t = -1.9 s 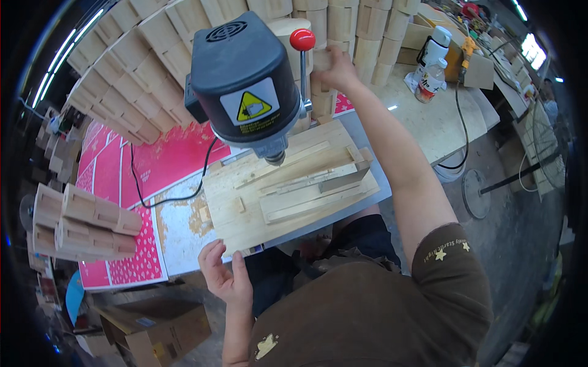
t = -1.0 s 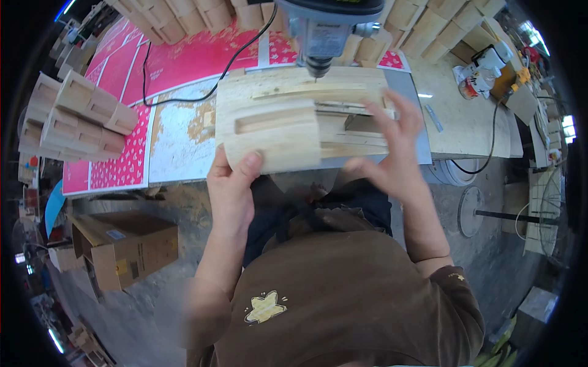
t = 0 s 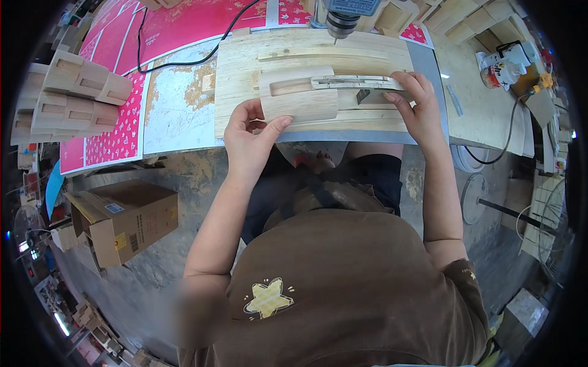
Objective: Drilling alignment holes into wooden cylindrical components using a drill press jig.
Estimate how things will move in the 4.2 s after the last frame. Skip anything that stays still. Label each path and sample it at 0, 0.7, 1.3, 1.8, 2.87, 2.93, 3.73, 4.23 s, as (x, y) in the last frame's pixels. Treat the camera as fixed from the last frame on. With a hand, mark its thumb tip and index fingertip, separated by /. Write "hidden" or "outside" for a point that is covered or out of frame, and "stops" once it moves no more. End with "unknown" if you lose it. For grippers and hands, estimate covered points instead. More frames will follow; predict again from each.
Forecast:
slotted wooden cylinder: (299, 95) (300, 86) (330, 87) (315, 64) (313, 67) (314, 67) (339, 67) (346, 64)
wooden sliding jig with guide arm: (358, 97) (359, 91) (374, 91) (359, 68) (359, 72) (359, 72) (379, 73) (387, 73)
drill press feed lever with red knob: hidden hidden hidden hidden (421, 33) (439, 18) (409, 36) hidden
left hand: (288, 121)/(271, 105) (297, 120)/(274, 93) (308, 120)/(293, 91) (292, 96)/(281, 69) (292, 96)/(284, 68) (294, 96)/(286, 68) (314, 94)/(306, 67) (329, 92)/(316, 68)
right hand: (387, 95)/(391, 76) (386, 91)/(393, 73) (379, 91)/(387, 73) (394, 42)/(406, 19) (420, 43)/(419, 41) (453, 25)/(447, 24) (391, 59)/(391, 54) unknown

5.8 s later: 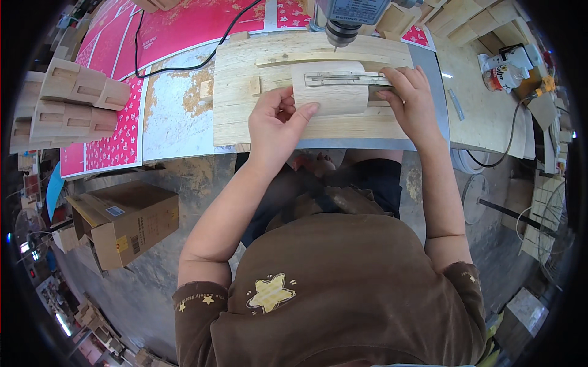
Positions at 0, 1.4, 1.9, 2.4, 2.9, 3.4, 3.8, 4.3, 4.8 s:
slotted wooden cylinder: (330, 88) (316, 75) (316, 74) (343, 72) (341, 73) (340, 71) (318, 91) (260, 129) (336, 93)
wooden sliding jig with guide arm: (375, 92) (365, 79) (363, 79) (386, 79) (385, 79) (385, 79) (370, 92) (345, 117) (382, 101)
drill press feed lever with red knob: hidden (449, 41) (438, 43) outside (415, 40) hidden hidden hidden hidden
left hand: (312, 106)/(297, 90) (295, 104)/(283, 89) (295, 104)/(283, 87) (319, 101)/(309, 71) (319, 101)/(308, 72) (324, 98)/(313, 75) (294, 116)/(286, 99) (231, 115)/(234, 136) (312, 129)/(295, 95)
right hand: (385, 91)/(386, 71) (472, 51)/(458, 35) (445, 62)/(439, 47) outside (404, 63)/(399, 56) unknown

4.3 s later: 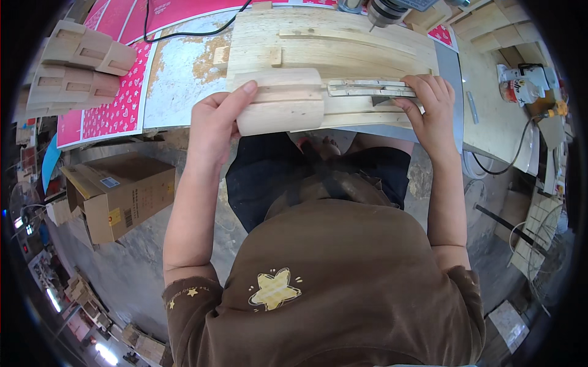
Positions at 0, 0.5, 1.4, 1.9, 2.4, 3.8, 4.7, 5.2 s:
slotted wooden cylinder: (278, 101) (362, 75) (340, 52) (340, 52) (340, 51) (369, 52) (197, 84) (151, 97)
wooden sliding jig with guide arm: (367, 101) (407, 90) (388, 66) (388, 66) (386, 64) (412, 69) (371, 94) (362, 96)
drill press feed lever with red knob: hidden hidden hidden (461, 45) (447, 38) (487, 30) hidden hidden
left hand: (249, 82)/(249, 105) (333, 107)/(319, 71) (317, 81)/(305, 49) (316, 81)/(306, 50) (316, 80)/(305, 48) (344, 79)/(332, 48) (189, 96)/(177, 79) (170, 102)/(140, 110)
right hand: (398, 99)/(406, 79) (406, 91)/(412, 66) unknown

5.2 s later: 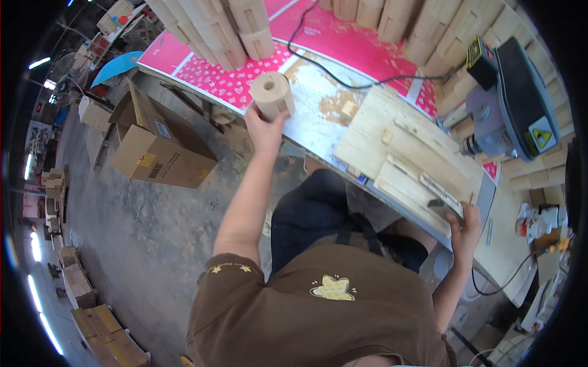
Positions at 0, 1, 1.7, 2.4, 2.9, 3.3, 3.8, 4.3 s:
slotted wooden cylinder: (272, 95) outside hidden hidden hidden hidden hidden hidden
slotted wooden cylinder: hidden hidden hidden (518, 176) (461, 199) (377, 142) (390, 161) (420, 180)
wooden sliding jig with guide arm: (424, 193) (427, 198) (442, 201) (442, 201) (436, 195) (432, 191) (430, 190) (443, 200)
left hand: (285, 111)/(255, 98) outside (291, 81)/(289, 64) (385, 167)/(388, 145) (446, 210)/(440, 148) (371, 140)/(353, 102) (389, 158)/(373, 125) (394, 194)/(399, 150)
right hand: (451, 217)/(461, 205) (448, 228)/(459, 216) (489, 193)/(499, 184) (518, 180)/(531, 187) (444, 242)/(499, 196) (447, 213)/(466, 199) (443, 198)/(456, 188) (449, 210)/(473, 192)

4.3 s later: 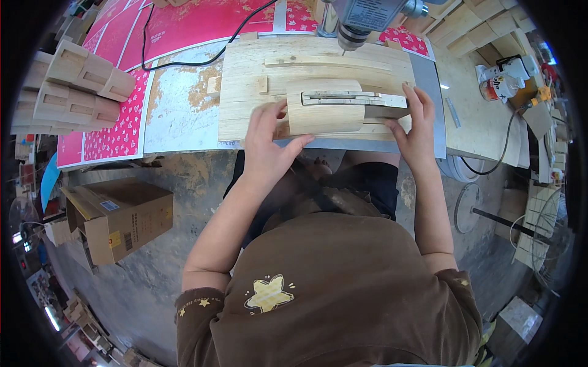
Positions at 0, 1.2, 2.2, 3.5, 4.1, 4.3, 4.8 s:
slotted wooden cylinder: (325, 106) (319, 76) (328, 75) (340, 76) (287, 84) (247, 92) (324, 94)
wooden sliding jig with guide arm: (370, 111) (364, 83) (371, 83) (383, 85) (358, 89) (349, 90) (368, 96)
drill press feed lever with red knob: hidden hidden (456, 9) hidden outside hidden hidden
left hand: (307, 138)/(279, 92) (298, 103)/(288, 74) (305, 103)/(296, 73) (323, 101)/(315, 77) (279, 103)/(272, 91) (231, 102)/(225, 103) (301, 81)/(296, 97)

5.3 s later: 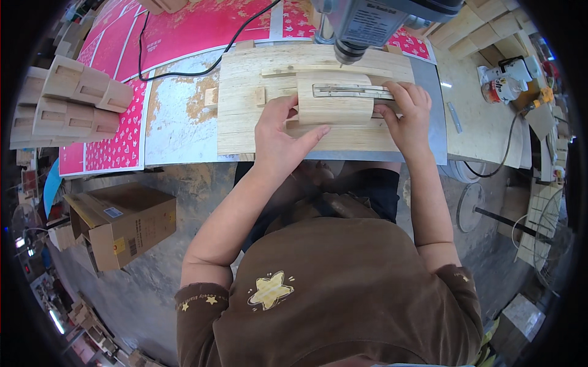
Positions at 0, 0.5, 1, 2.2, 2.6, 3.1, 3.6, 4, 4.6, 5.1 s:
slotted wooden cylinder: (335, 99) (318, 84) (317, 84) (344, 84) (342, 85) (333, 88) (338, 87) (278, 105) (253, 126) (280, 127)
wooden sliding jig with guide arm: (379, 104) (364, 88) (363, 91) (388, 94) (385, 93) (378, 94) (380, 94) (349, 101) (334, 124) (339, 122)
drill press feed lever with red knob: hidden hidden hidden hidden (421, 58) (474, 13) hidden hidden hidden hidden
left hand: (322, 130)/(300, 98) (297, 116)/(282, 84) (297, 116)/(282, 86) (323, 113)/(309, 82) (320, 116)/(305, 88) (317, 115)/(303, 89) (321, 108)/(312, 89) (266, 131)/(253, 122) (229, 121)/(227, 134) (258, 115)/(256, 132)
right hand: (377, 107)/(385, 85) (376, 81)/(387, 60) outside unknown

